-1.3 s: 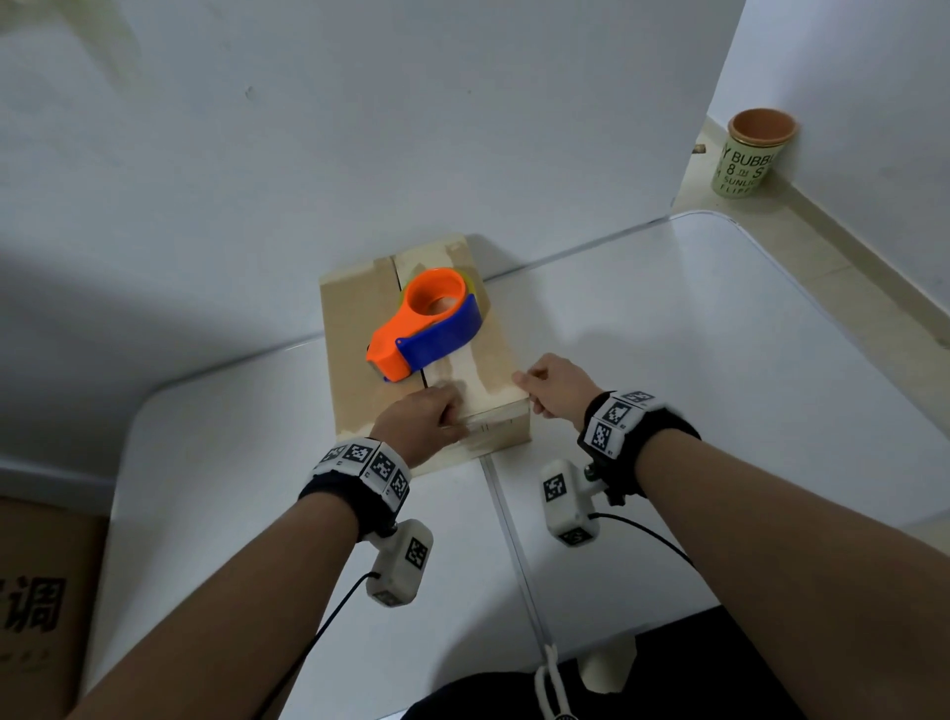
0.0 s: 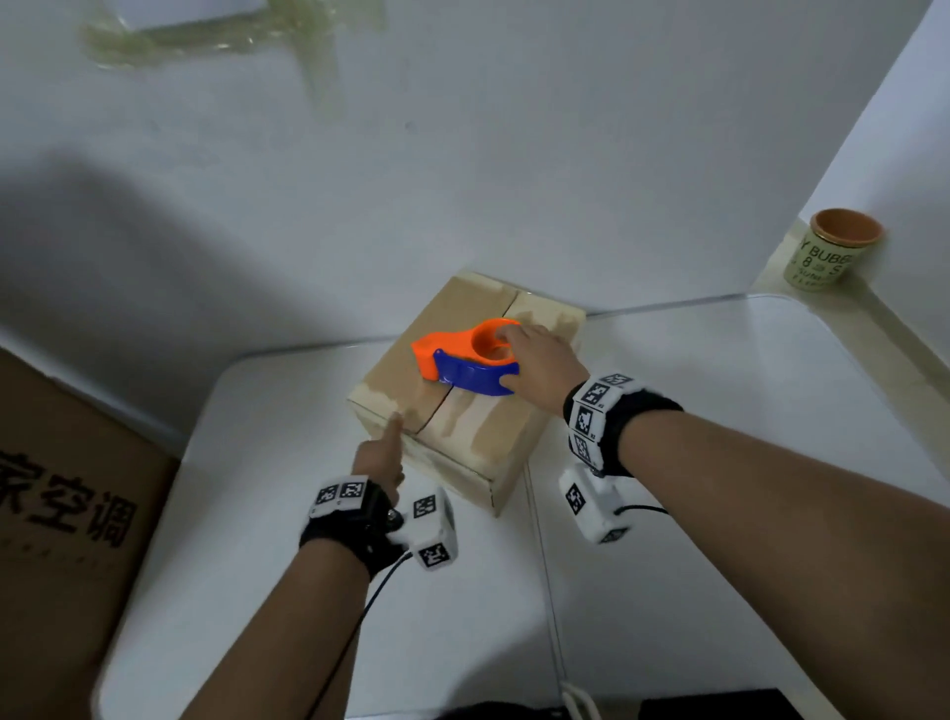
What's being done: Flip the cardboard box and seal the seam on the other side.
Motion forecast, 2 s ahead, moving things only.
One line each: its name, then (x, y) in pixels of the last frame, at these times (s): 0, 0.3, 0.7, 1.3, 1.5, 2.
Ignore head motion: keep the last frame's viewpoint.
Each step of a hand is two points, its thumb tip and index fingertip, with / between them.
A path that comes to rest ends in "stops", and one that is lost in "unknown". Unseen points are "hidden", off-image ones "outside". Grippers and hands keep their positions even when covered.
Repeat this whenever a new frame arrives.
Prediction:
brown cardboard box: (466, 389) (473, 388) (477, 391) (474, 347) stops
orange and blue tape dispenser: (472, 356) (480, 368) (545, 313) (627, 333) (642, 347) (637, 385)
left hand: (402, 421)/(404, 444) (444, 432)/(431, 424) (384, 385)/(362, 362) (470, 400)/(508, 361) (474, 381)/(502, 343) (479, 319)/(494, 321)
right hand: (506, 377)/(498, 339) (496, 392)/(504, 378) (543, 344)/(550, 336) (617, 359)/(628, 356) (628, 369)/(648, 383) (632, 395)/(648, 396)

